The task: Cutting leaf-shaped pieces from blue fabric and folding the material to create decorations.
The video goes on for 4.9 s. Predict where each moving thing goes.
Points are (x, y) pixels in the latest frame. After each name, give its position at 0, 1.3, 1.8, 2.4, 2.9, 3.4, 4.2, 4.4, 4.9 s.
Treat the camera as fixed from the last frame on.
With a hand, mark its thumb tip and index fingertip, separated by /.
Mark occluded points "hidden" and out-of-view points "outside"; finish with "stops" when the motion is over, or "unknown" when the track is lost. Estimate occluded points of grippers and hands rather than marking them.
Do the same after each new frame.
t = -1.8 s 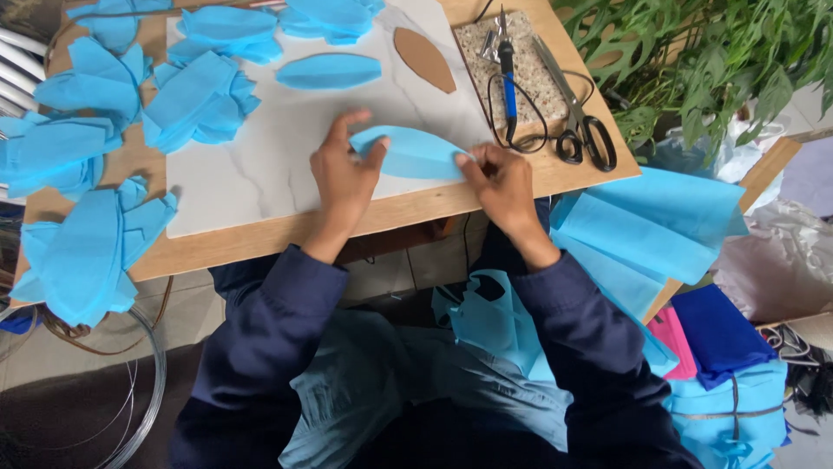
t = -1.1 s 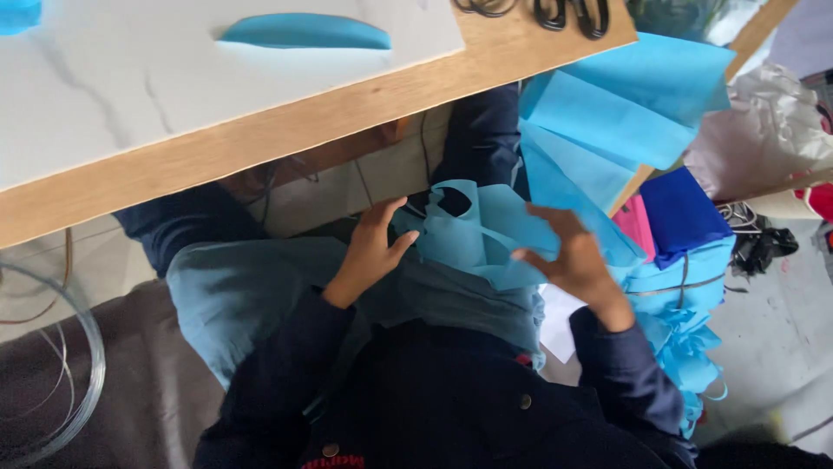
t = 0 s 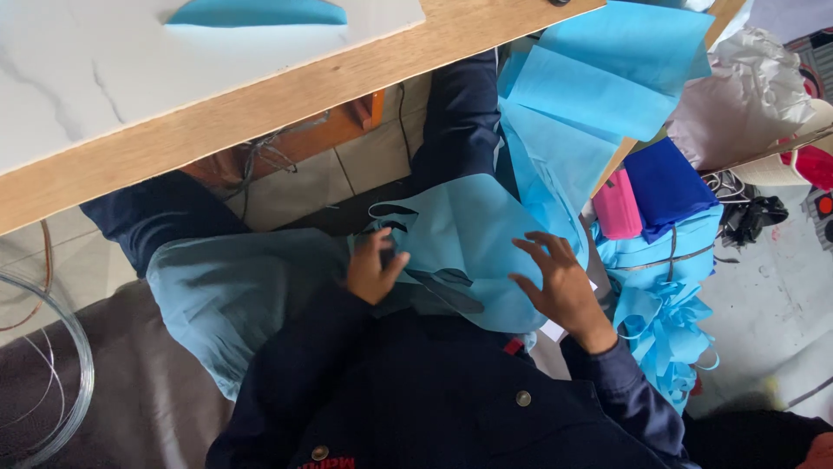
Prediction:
large light blue fabric sheet: (501, 241) (506, 256) (553, 195) (609, 142) (564, 195) (542, 202) (527, 199) (524, 199) (518, 198)
left hand: (406, 254)/(391, 230) (325, 227)/(309, 216) (472, 241)/(472, 203) (451, 94)/(472, 97) (434, 245)/(437, 251) (407, 234)/(412, 238) (407, 239)/(405, 244) (407, 251)/(401, 247) (403, 241)/(390, 258)
right hand: (510, 276)/(511, 247) (545, 301)/(534, 270) (526, 237)/(526, 229) (758, 153)/(785, 126) (632, 286)/(629, 269) (516, 269)/(510, 251) (519, 260)/(509, 264) (513, 249)/(513, 253) (510, 244)/(518, 255)

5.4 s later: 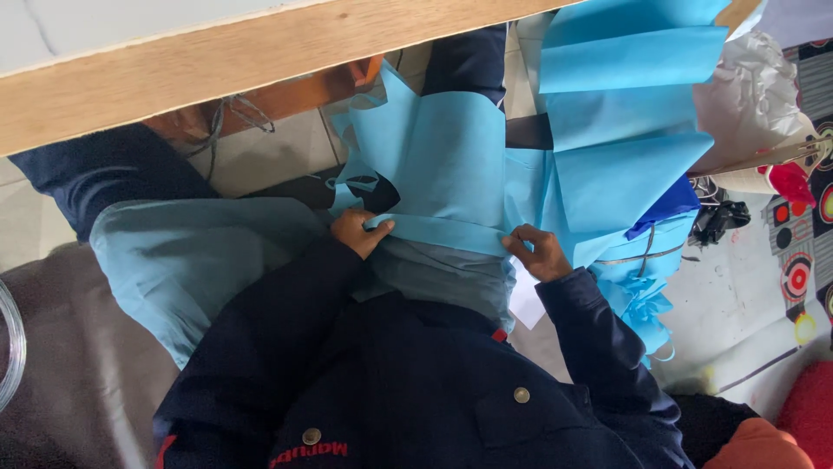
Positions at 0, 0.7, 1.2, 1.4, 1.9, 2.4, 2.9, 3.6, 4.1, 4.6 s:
left hand: (391, 215)/(372, 237) (393, 221)/(374, 240) (385, 216)/(368, 222) (394, 228)/(391, 202) (441, 284)/(425, 228) (426, 277)/(409, 228) (413, 258)/(401, 226) (428, 195)/(420, 203) (426, 200)/(420, 208) (422, 205)/(416, 206)
right hand: (502, 237)/(516, 251) (496, 236)/(508, 225) (417, 264)/(414, 229) (414, 260)/(413, 228) (419, 272)/(416, 235) (455, 282)/(453, 243) (479, 263)/(472, 242) (499, 227)/(489, 214) (513, 239)/(501, 233) (496, 222)/(490, 210)

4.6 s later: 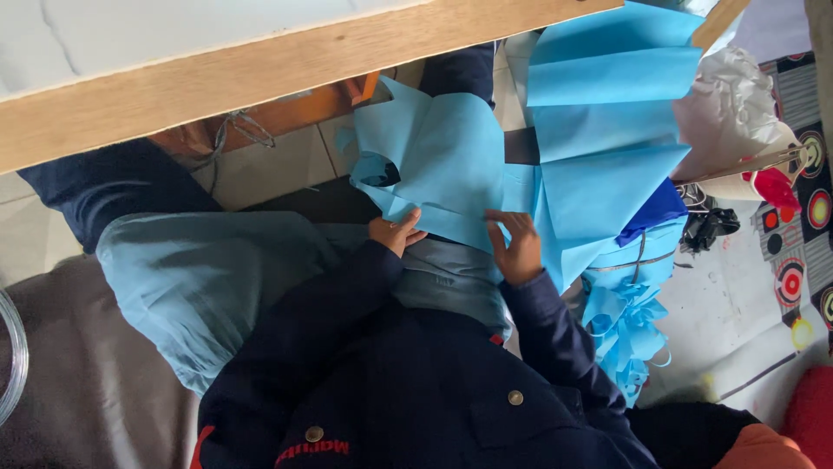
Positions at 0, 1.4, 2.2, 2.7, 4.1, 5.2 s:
left hand: (419, 210)/(414, 212) (421, 200)/(417, 220) (395, 194)/(391, 206) (383, 182)/(380, 187) stops
right hand: (492, 224)/(486, 213) (419, 228)/(412, 210) (475, 232)/(465, 220) (477, 242)/(461, 229) (469, 236)/(472, 224) (463, 226)/(465, 211)

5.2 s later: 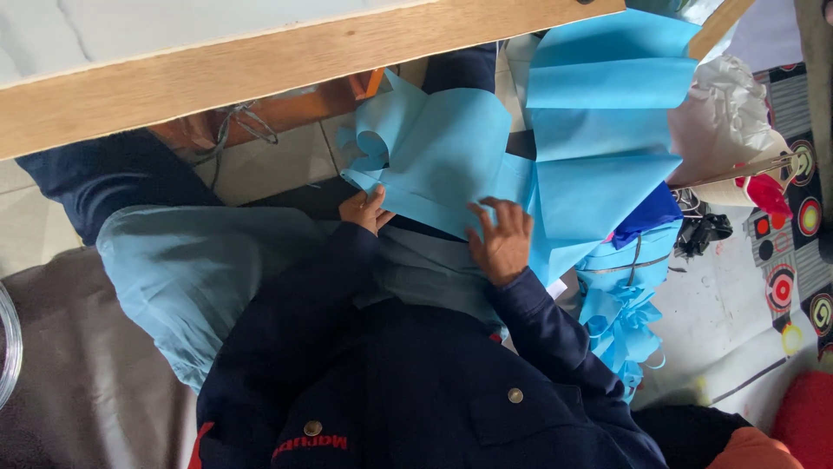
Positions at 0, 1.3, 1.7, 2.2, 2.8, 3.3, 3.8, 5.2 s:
folded blue fabric leaf cutout: hidden hidden hidden hidden outside outside (398, 102) (422, 201)
large light blue fabric sheet: (515, 177) (516, 182) (516, 184) (517, 184) (520, 179) (563, 138) (543, 163) (514, 177)
left hand: (384, 187)/(383, 189) (388, 191)/(384, 191) (381, 186)/(378, 186) (418, 203)/(419, 208) (421, 197)/(419, 205) (419, 203)/(421, 217) (418, 199)/(424, 199) (379, 189)/(398, 195)
right hand: (465, 226)/(468, 211) (485, 248)/(477, 235) (482, 250)/(472, 238) (477, 245)/(468, 234) (496, 236)/(492, 228) (335, 30)/outside (390, 148)/(409, 146) (447, 213)/(452, 213)

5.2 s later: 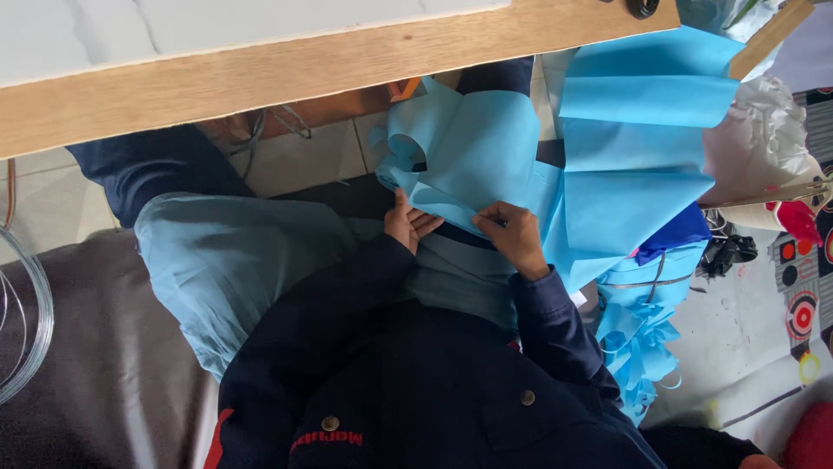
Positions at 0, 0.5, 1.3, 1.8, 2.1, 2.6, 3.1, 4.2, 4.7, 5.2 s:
left hand: (406, 189)/(423, 196) (437, 204)/(419, 195) (424, 197)/(417, 202) (422, 192)/(419, 196) stops

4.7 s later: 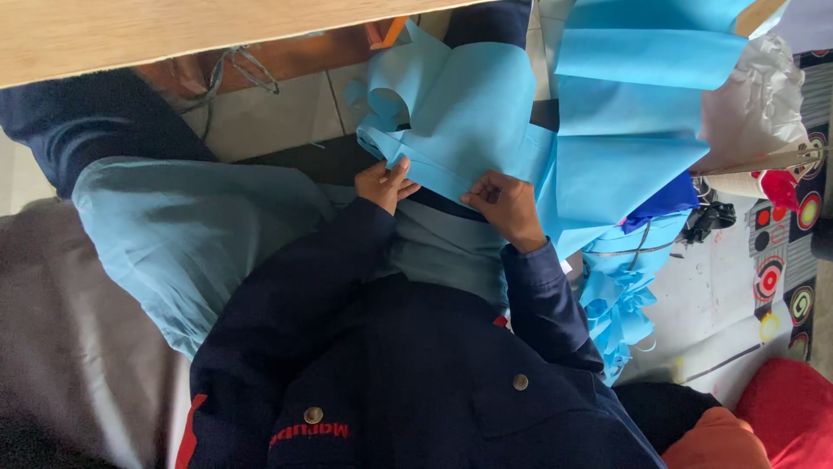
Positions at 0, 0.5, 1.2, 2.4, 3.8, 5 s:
left hand: (407, 161)/(408, 165) (406, 159)/(406, 169) (394, 146)/(393, 140) (396, 132)/(394, 143) (401, 147)/(387, 130) (429, 163)/(427, 155)
right hand: (461, 199)/(473, 195) (462, 194)/(464, 195) (458, 186)/(458, 190) (450, 178)/(454, 186) (453, 179)/(446, 178) (466, 181)/(457, 183)

